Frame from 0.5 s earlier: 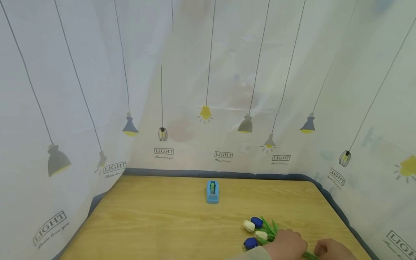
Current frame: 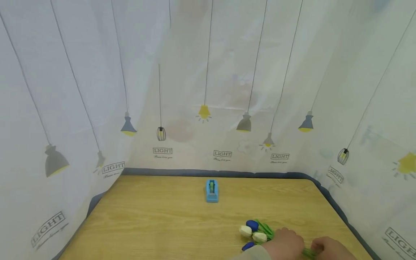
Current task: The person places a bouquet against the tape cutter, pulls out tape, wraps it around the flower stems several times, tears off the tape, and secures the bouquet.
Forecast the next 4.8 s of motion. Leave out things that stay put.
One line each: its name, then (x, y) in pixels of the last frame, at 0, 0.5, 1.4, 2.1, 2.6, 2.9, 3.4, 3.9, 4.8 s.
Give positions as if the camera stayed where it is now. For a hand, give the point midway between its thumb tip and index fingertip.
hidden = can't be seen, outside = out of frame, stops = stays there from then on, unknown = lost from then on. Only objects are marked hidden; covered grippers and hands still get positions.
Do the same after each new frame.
bouquet of blue and white tulips: (269, 236) (254, 230) (227, 219) (205, 214) (188, 210) (182, 207) stops

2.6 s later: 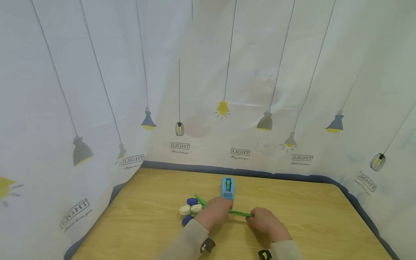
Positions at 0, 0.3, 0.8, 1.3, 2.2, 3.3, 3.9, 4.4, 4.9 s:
bouquet of blue and white tulips: (203, 207) (197, 203) (195, 202) (197, 203) (197, 202) (199, 207) stops
left hand: (228, 206) (221, 204) (218, 202) (222, 206) (223, 203) (222, 184) stops
right hand: (247, 216) (240, 211) (236, 208) (238, 209) (239, 209) (240, 200) (238, 198) (232, 188) (230, 188)

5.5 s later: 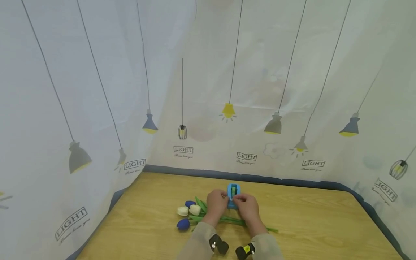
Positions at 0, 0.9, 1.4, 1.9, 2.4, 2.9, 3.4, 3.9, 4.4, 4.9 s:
right hand: (233, 195) (234, 193) (238, 191) (232, 194) (234, 194) (234, 197) (234, 199) (235, 203) (235, 206) (235, 210)

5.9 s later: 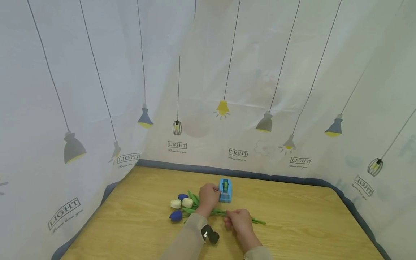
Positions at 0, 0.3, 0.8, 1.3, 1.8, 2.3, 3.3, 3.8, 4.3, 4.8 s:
bouquet of blue and white tulips: (195, 208) (195, 208) (195, 208) (195, 208) (195, 208) (195, 208) (193, 203) (191, 201) (191, 196) (196, 187)
left hand: (220, 187) (220, 187) (221, 187) (221, 187) (221, 187) (220, 187) (220, 208) (219, 207) (217, 204) (224, 193)
right hand: (227, 209) (226, 209) (227, 211) (228, 214) (228, 214) (236, 206) (237, 212) (232, 210) (231, 209) (232, 204)

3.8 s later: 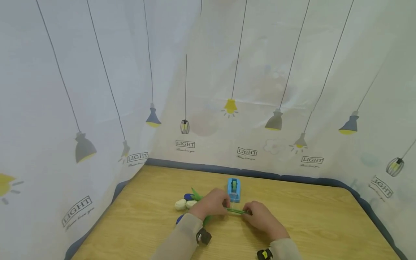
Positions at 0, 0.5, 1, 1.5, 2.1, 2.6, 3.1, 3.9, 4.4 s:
bouquet of blue and white tulips: (199, 201) (200, 196) (204, 187) (215, 182) (212, 184) stops
left hand: (227, 207) (225, 203) (233, 193) (230, 191) (227, 186) (229, 189) (229, 186) (229, 189) (230, 190)
right hand: (241, 211) (240, 209) (241, 204) (241, 201) (236, 202) (238, 204) stops

